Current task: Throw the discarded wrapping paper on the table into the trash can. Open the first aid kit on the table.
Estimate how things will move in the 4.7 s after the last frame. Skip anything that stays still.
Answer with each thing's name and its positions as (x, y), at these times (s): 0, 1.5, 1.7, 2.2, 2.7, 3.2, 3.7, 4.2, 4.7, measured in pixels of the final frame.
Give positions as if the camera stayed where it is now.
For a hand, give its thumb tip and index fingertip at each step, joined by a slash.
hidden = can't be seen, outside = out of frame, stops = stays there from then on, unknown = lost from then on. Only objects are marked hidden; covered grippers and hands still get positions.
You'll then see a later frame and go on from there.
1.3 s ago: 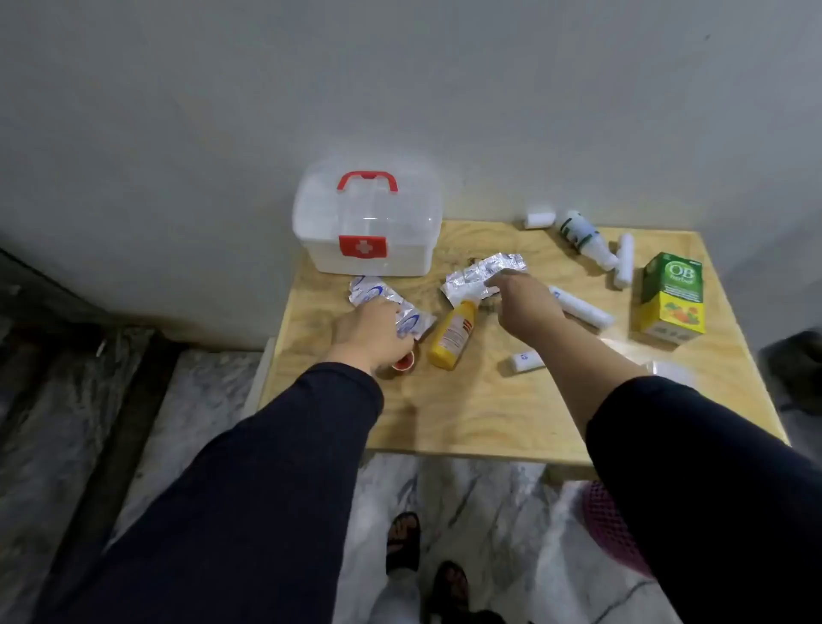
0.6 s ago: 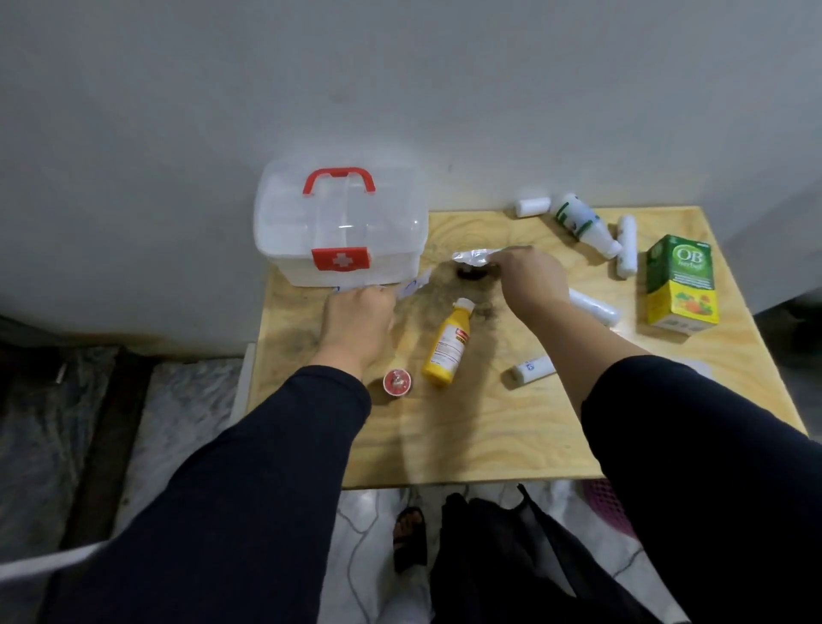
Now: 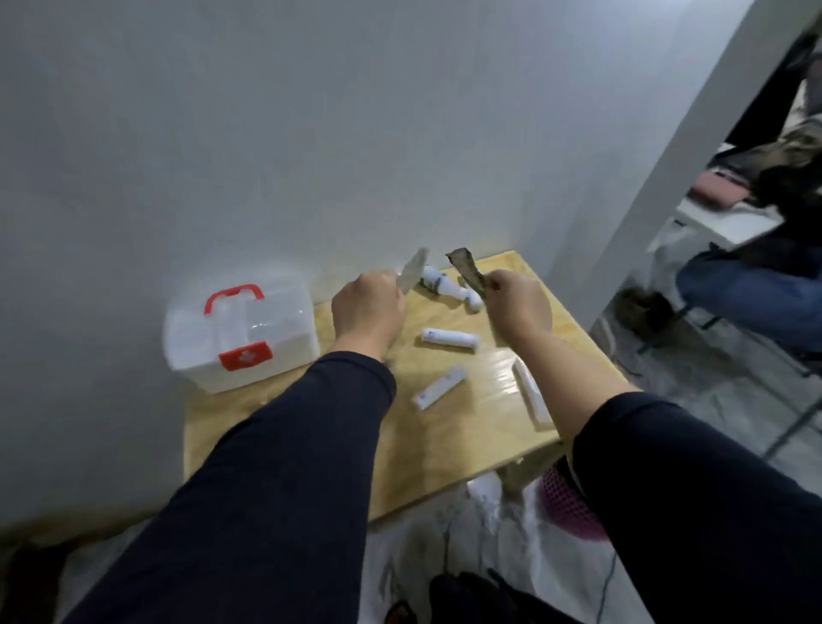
foil wrapper with blue print: (412, 270) (680, 453) hidden hidden hidden hidden hidden hidden hidden
silver foil wrapper: (466, 269) (624, 499) stops
translucent first aid kit with red handle: (242, 335) (242, 335) (242, 335) (242, 335) (242, 335) (277, 323) (267, 327) (268, 305) (277, 299)
left hand: (392, 283)/(390, 299) (691, 369)/(684, 363) (624, 340)/(618, 328) (336, 343)/(333, 329) (237, 353)/(219, 301) (228, 359)/(219, 307) (212, 323)/(199, 282) (197, 257)/(192, 229) (206, 238)/(185, 196)
right hand: (500, 290)/(487, 293) (726, 386)/(721, 375) (666, 355)/(666, 341) (405, 342)/(405, 317) (273, 344)/(254, 299) (284, 356)/(263, 313) (268, 317)/(249, 301) (280, 354)/(287, 311) (279, 370)/(293, 341)

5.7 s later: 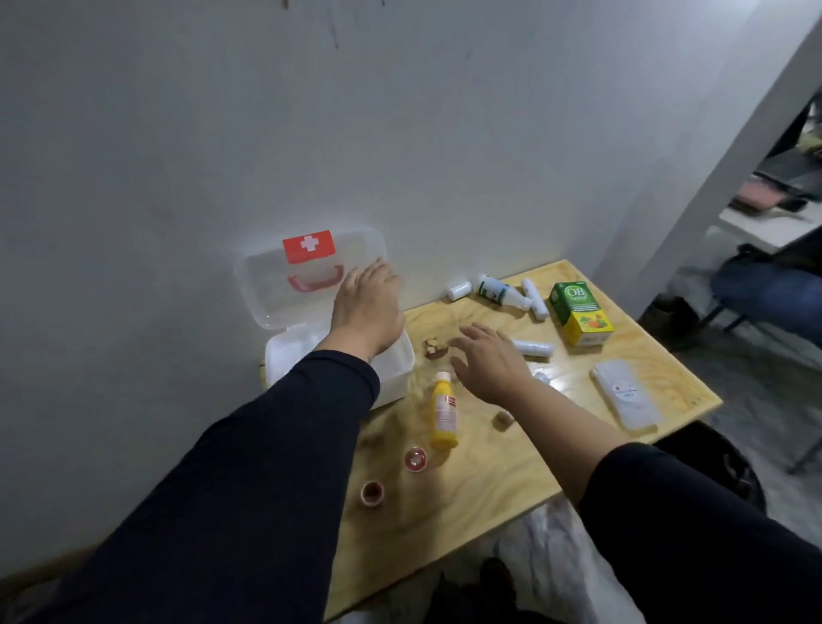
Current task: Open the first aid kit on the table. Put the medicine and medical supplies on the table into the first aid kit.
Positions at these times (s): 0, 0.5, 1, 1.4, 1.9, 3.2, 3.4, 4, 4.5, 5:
green and yellow medicine box: (581, 314) (581, 314) (587, 304) (535, 281) (401, 320) (358, 363) stops
flat clear plastic packet: (625, 394) (625, 394) (625, 394) (625, 394) (625, 394) (625, 394) (625, 394) (625, 394) (623, 383) (530, 315)
left hand: (390, 298)/(398, 271) (518, 320)/(523, 309) (521, 323)/(523, 317) (483, 322)/(487, 309) (348, 373)/(319, 345) (339, 370)/(310, 348) (381, 346)/(366, 328) (597, 380)/(582, 373) (595, 395)/(579, 387) (490, 356)/(484, 347)
right hand: (450, 353)/(448, 337) (590, 333)/(601, 324) (582, 327)/(609, 318) (551, 311)/(569, 275) (419, 331)/(417, 280) (380, 342)/(367, 323) (426, 333)/(416, 316) (638, 392)/(643, 381) (627, 407)/(649, 390) (546, 341)/(547, 306)

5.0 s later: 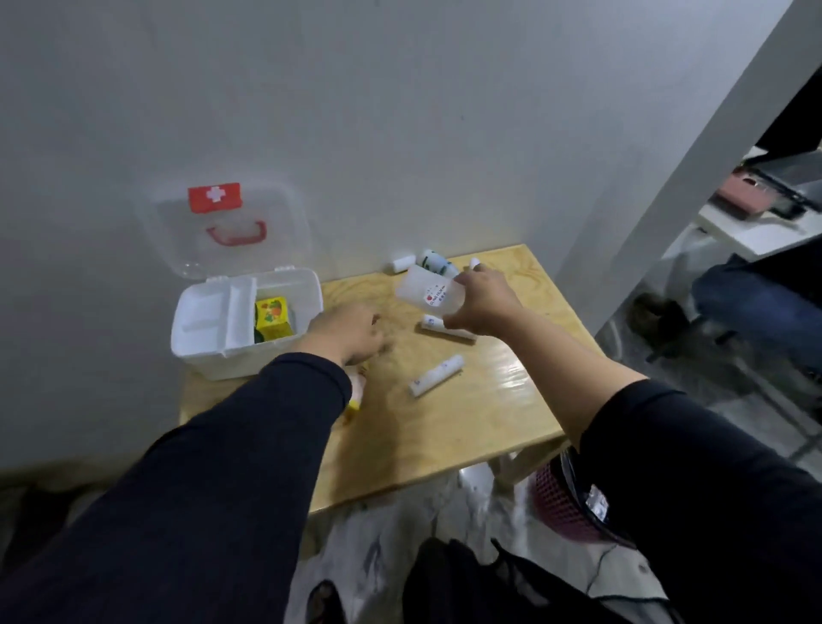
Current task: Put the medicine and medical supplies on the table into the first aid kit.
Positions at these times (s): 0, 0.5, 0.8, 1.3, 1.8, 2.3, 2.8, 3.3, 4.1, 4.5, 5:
flat clear plastic packet: (430, 292) (280, 294) (268, 300) stops
yellow bottle with white cap: (355, 392) (355, 392) (355, 392) (355, 392) (355, 392) (346, 379) (317, 264) (282, 284) (289, 293) stops
left hand: (383, 329)/(387, 320) (229, 338)/(208, 309) (231, 339)/(203, 308) (228, 339)/(201, 308) (228, 340)/(202, 315) (230, 341)/(206, 320) (229, 339)/(204, 323) (228, 339)/(202, 309) (244, 288)/(232, 289) (381, 280)/(374, 285) (410, 293)/(401, 307)
right hand: (442, 319)/(456, 285) (297, 303)/(305, 271) (282, 302)/(285, 277) (264, 316)/(282, 275) (333, 287)/(338, 276) (327, 363)/(352, 366) (299, 251)/(326, 249) (275, 287)/(288, 266) (310, 258)/(316, 248) (443, 275)/(437, 266) (464, 280)/(457, 267)

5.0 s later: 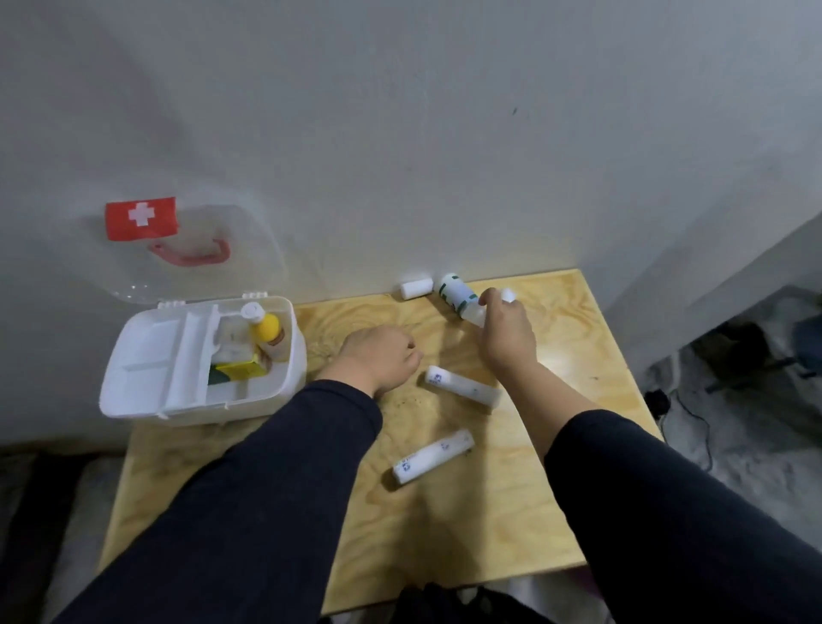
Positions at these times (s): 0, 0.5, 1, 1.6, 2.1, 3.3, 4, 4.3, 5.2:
white bottle with green label: (462, 299) (461, 294) (290, 312) (254, 365) (260, 357) stops
long white gauze roll: (462, 386) (462, 386) (462, 386) (462, 386) (462, 386) (462, 386) (280, 335) (210, 334) hidden
long white gauze roll: (433, 455) (433, 455) (433, 455) (433, 455) (433, 455) (433, 455) (236, 367) (176, 357) (214, 367)
left hand: (418, 344)/(407, 357) (404, 338)/(398, 342) (235, 372)/(238, 355) (186, 402)/(178, 353) (195, 398)/(180, 372) (216, 398)/(186, 360) (197, 401)/(168, 360) (191, 399)/(164, 365) (207, 333)/(204, 297)
right hand: (494, 326)/(487, 305) (461, 282)/(459, 264) (263, 266)/(283, 240) (240, 354)/(243, 332) (281, 333)/(280, 315) (416, 468)/(413, 395) (227, 370)/(260, 325) (168, 369)/(193, 327) (265, 328)/(264, 303)

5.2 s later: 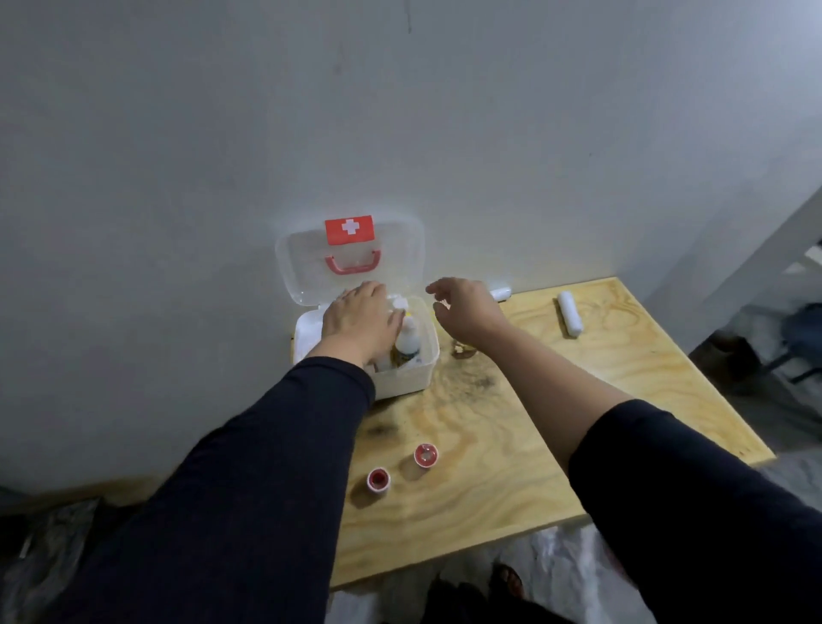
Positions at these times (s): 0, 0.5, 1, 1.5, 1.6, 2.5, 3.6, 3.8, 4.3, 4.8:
long white gauze roll: (569, 314) (574, 294) (528, 314) (500, 309) (503, 312) (368, 330) (348, 345) stops
short white gauze roll: (500, 293) (500, 293) (500, 293) (497, 298) (498, 300) (366, 310) (317, 362) stops
smaller red and white tape roll: (378, 480) (378, 480) (378, 480) (378, 480) (378, 480) (378, 480) (378, 480) (378, 480) (378, 480) (378, 448)
left hand: (398, 306)/(382, 286) (490, 317)/(478, 313) (491, 318)/(476, 315) (486, 324)/(471, 320) (488, 325)/(472, 322) (335, 370)/(328, 340) (318, 377)/(306, 359) (326, 377)/(310, 358) stops
right hand: (441, 300)/(429, 287) (574, 309)/(568, 299) (544, 316)/(524, 302) (508, 309)/(488, 303) (512, 311)/(493, 307) (370, 341)/(355, 319) (351, 326)/(357, 307) (375, 354)/(376, 348) (374, 473)/(382, 450) (370, 454)/(364, 438)

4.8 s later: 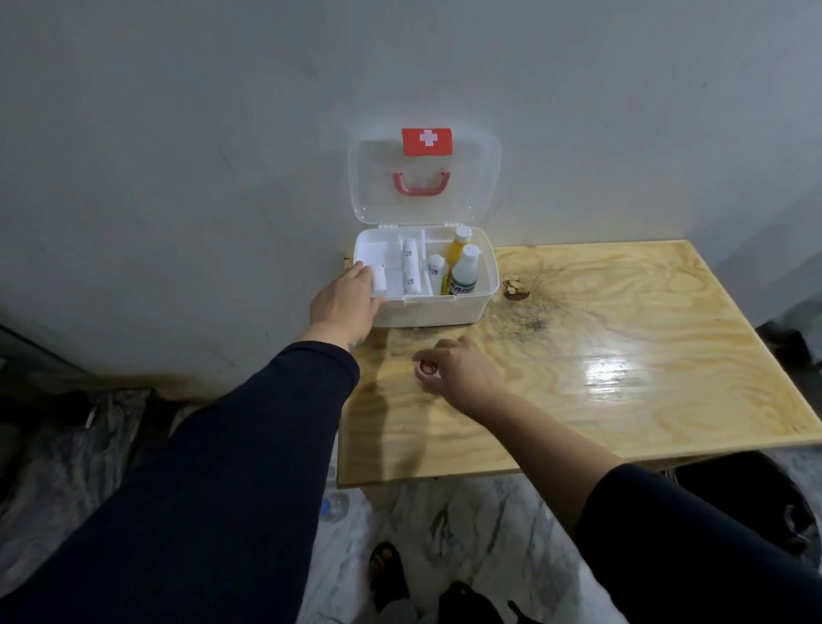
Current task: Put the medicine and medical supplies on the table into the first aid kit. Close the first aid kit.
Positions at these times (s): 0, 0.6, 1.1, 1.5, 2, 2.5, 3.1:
translucent first aid kit with red handle: (425, 235) (425, 235) (425, 235) (424, 237) (427, 266) (426, 271) (423, 254)
smaller red and white tape roll: (426, 368) (371, 246) (367, 252) (367, 252) hidden hidden hidden
left hand: (383, 291)/(369, 276) (386, 285)/(359, 256) (387, 285)/(355, 249) (389, 285)/(365, 253) (390, 224)/(367, 193) (415, 287)/(382, 232) (409, 280)/(378, 220)
right hand: (418, 371)/(412, 357) (368, 248)/(356, 239) (400, 204)/(373, 188) (451, 159)/(427, 128) (447, 278)/(434, 255) (443, 295)/(456, 253) (440, 279)/(453, 233)

